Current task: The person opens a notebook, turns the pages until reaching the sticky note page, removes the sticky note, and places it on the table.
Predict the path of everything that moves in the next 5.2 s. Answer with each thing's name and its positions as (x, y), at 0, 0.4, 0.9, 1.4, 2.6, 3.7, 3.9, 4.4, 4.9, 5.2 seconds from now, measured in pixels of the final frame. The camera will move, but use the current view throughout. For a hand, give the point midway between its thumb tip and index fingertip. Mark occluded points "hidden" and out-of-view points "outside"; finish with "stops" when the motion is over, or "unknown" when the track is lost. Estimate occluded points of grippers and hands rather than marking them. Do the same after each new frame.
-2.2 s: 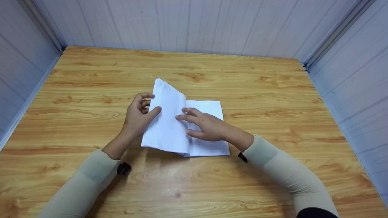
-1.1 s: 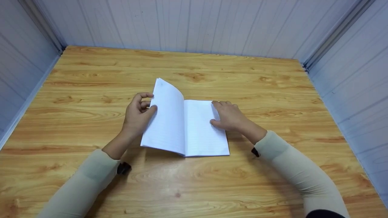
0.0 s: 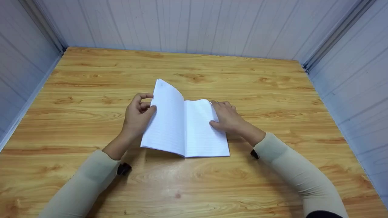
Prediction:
right hand: (209, 110) (207, 109) (213, 102) (212, 102) (183, 123) (203, 110) (207, 109) (208, 110) (207, 110) (210, 103)

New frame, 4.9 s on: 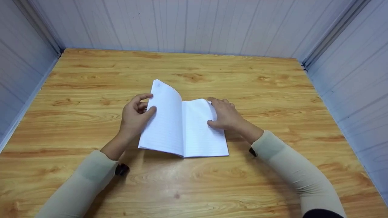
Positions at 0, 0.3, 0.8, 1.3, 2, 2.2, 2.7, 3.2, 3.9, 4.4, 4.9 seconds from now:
right hand: (206, 109) (208, 103) (209, 104) (194, 113) (175, 126) (176, 129) (201, 114) (207, 111) (205, 110) (213, 103) (204, 108)

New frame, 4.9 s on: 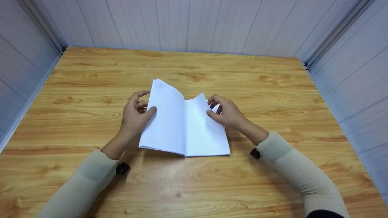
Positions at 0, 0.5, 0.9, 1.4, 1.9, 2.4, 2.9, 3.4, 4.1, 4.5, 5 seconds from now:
right hand: (205, 107) (188, 122) (182, 128) (202, 113) (209, 113) (208, 112) (206, 109) (210, 100) (202, 108) (192, 119) (186, 135)

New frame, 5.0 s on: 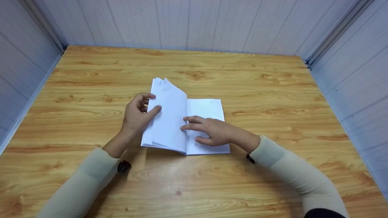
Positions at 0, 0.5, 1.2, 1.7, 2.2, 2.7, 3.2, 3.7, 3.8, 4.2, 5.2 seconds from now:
right hand: (186, 133) (203, 111) (212, 107) (211, 107) (212, 100) (193, 114) (183, 127) (210, 109) (212, 109) (211, 108) (200, 106)

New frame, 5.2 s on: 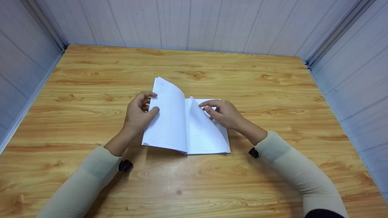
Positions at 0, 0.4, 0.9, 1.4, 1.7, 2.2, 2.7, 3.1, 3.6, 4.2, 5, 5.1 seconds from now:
right hand: (200, 106) (188, 118) (190, 116) (207, 108) (209, 109) (209, 107) (207, 108) (208, 104) (209, 99) (194, 108) (176, 114) (173, 115)

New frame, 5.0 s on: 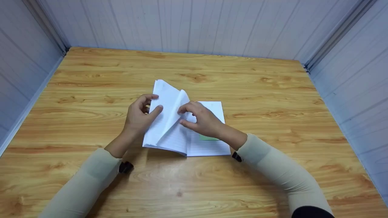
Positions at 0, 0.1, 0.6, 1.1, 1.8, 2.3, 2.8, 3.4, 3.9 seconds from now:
green sticky note: (208, 137) (208, 137) (208, 137) (208, 137) (209, 132) (209, 132) (206, 128) (208, 119) (230, 108)
left hand: (158, 101) (159, 102) (158, 103) (154, 104) (146, 112) (177, 129) (174, 132) stops
right hand: (177, 116) (174, 117) (170, 114) (195, 125) (201, 130) (201, 129) (201, 126) (206, 118) (224, 106)

